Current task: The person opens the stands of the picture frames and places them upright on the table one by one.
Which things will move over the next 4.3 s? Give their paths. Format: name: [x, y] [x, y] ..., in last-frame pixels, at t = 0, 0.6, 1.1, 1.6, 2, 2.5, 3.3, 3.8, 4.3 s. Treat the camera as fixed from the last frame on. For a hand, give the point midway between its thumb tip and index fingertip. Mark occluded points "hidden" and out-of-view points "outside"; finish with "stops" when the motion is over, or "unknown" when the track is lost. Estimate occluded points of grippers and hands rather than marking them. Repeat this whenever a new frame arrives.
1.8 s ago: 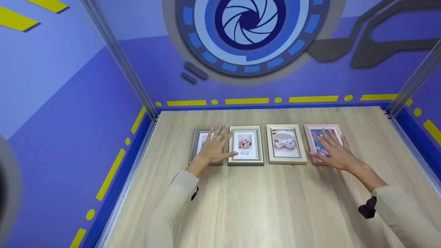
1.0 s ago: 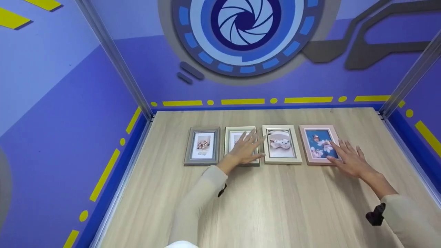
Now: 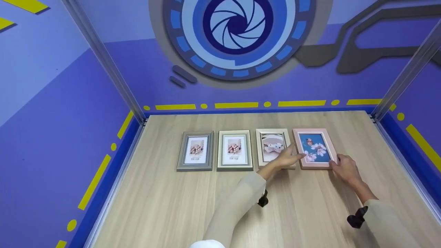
pink picture frame with blue floral photo: [314, 148] [315, 148] [315, 148] [317, 151] [319, 153] [319, 151] [294, 144] [277, 146] [268, 148]
left hand: [301, 150] [306, 155] [315, 158] [312, 156] [310, 154] [314, 150] [284, 146] [266, 149] [256, 152]
right hand: [336, 160] [335, 160] [336, 161] [338, 163] [339, 164] [340, 163] [315, 154] [298, 156] [288, 158]

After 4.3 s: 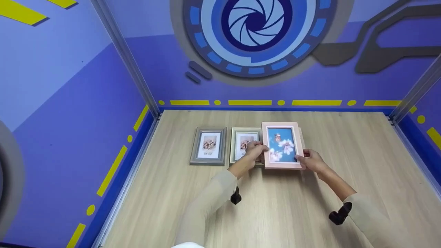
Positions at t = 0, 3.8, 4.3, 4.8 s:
left hand: [269, 149] [283, 156] [277, 156] [275, 157]
right hand: [301, 156] [284, 164] [286, 162] [290, 164]

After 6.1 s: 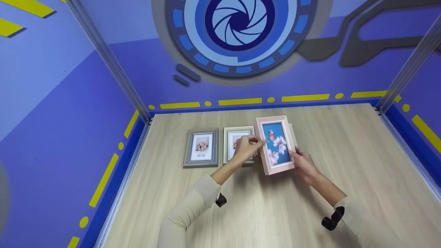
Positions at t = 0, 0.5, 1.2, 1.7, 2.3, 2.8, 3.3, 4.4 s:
pink picture frame with blue floral photo: [276, 145] [288, 139] [314, 132] [327, 132] stops
left hand: [266, 145] [274, 140] [296, 133] [308, 135] [311, 142] [311, 144] [299, 152] [269, 139]
right hand: [291, 151] [307, 147] [333, 143] [342, 146] [346, 149] [346, 149] [345, 161] [298, 158]

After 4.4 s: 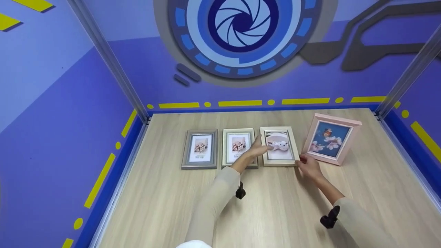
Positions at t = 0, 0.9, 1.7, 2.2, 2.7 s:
cream picture frame with white figurine photo: [279, 146] [279, 145] [280, 146] [274, 144] [269, 146]
left hand: [268, 142] [274, 142] [271, 141] [258, 142] [254, 144]

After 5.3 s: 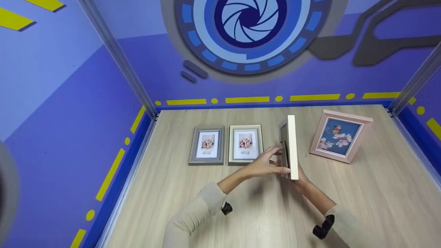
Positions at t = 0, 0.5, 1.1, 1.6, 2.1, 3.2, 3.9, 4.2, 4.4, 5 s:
cream picture frame with white figurine photo: [289, 147] [294, 148] [294, 151] [287, 149] [285, 147] [290, 134] stops
left hand: [288, 160] [284, 161] [277, 160] [279, 144] [277, 144] [275, 130] [275, 129] [274, 133] [275, 135] [275, 137]

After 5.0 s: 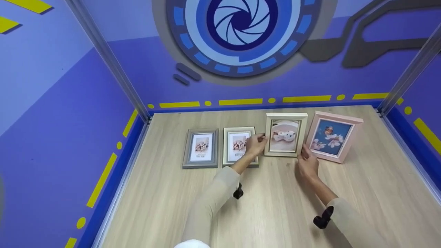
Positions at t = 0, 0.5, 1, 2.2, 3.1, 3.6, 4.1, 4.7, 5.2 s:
left hand: [269, 139] [257, 141] [233, 144] [232, 147] [233, 147] [229, 150] [230, 150] [227, 150] [231, 150]
right hand: [303, 151] [302, 161] [281, 168] [259, 162] [262, 161] [264, 161] [264, 165] [265, 166] [264, 161]

